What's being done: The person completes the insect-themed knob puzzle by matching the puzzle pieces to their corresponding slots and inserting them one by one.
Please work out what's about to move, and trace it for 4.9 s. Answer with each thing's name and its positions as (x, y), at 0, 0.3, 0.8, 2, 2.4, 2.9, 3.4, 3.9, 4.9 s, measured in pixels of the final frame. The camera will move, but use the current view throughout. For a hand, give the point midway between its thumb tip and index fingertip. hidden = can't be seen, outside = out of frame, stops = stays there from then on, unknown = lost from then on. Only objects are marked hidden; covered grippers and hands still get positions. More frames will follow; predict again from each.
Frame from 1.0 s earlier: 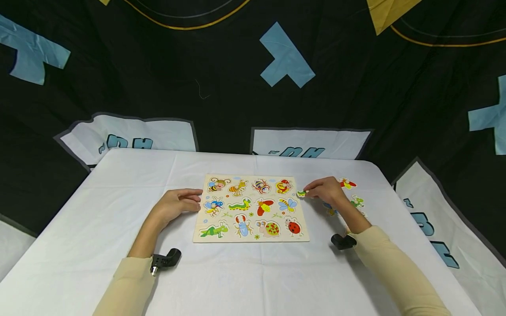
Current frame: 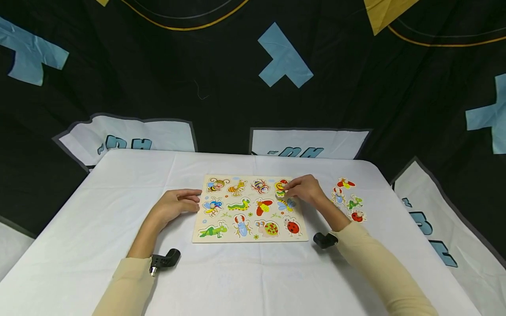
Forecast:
green caterpillar puzzle piece: (283, 195) (275, 196) (262, 199) (236, 206) stops
right hand: (279, 192) (270, 194) (257, 196) (233, 204) stops

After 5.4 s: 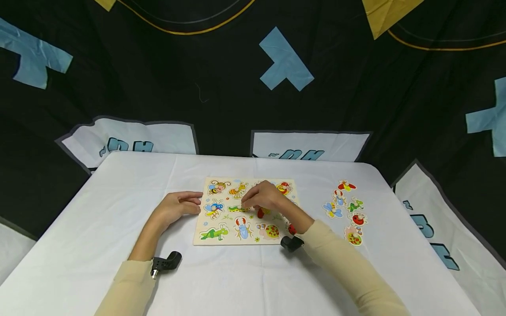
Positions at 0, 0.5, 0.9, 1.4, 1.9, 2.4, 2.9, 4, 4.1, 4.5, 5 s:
right hand: (236, 204) (257, 190) (276, 180) (299, 178) (320, 172) (332, 171) (340, 174) (339, 182) stops

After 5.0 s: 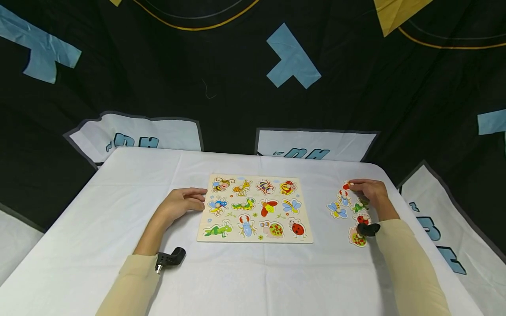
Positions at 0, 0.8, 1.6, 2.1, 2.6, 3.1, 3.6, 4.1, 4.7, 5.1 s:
red and yellow firefly puzzle piece: (349, 186) (349, 186) (344, 185) (333, 185) (318, 191) (306, 199) (296, 204) (292, 207) (286, 207) (280, 207)
right hand: (344, 182) (345, 183) (340, 181) (327, 181) (312, 187) (300, 195) (291, 201) (287, 203) (281, 203) (275, 203)

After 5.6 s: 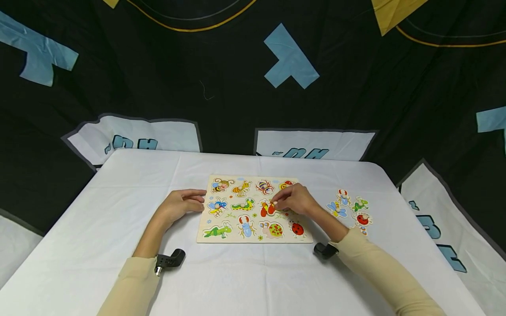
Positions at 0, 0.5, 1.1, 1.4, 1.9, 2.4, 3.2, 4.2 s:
right hand: (268, 203) (262, 204) (260, 205) (259, 205) (265, 203) (285, 198) (310, 194) (327, 203)

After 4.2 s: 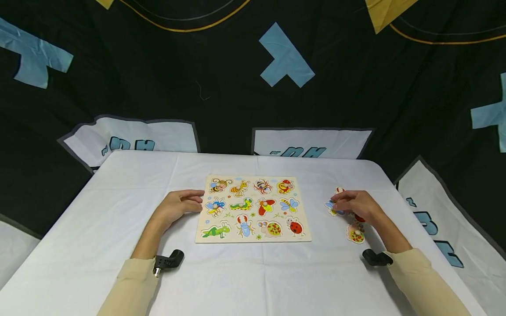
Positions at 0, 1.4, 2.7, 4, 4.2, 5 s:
blue dragonfly puzzle piece: (335, 207) (334, 208) (334, 207) (315, 204) (309, 204) (293, 204)
right hand: (325, 201) (328, 206) (328, 206) (310, 202) (304, 202) (288, 201)

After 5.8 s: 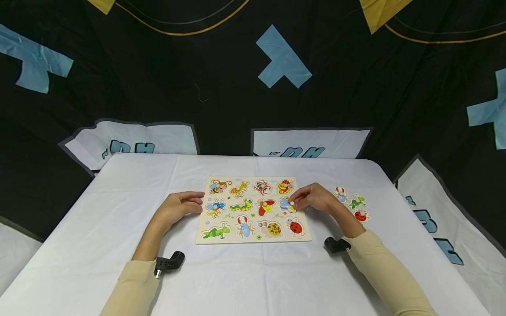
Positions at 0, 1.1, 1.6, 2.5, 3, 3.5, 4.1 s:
right hand: (286, 203) (285, 203) (284, 204) (297, 196) (313, 190) (336, 185) (350, 188)

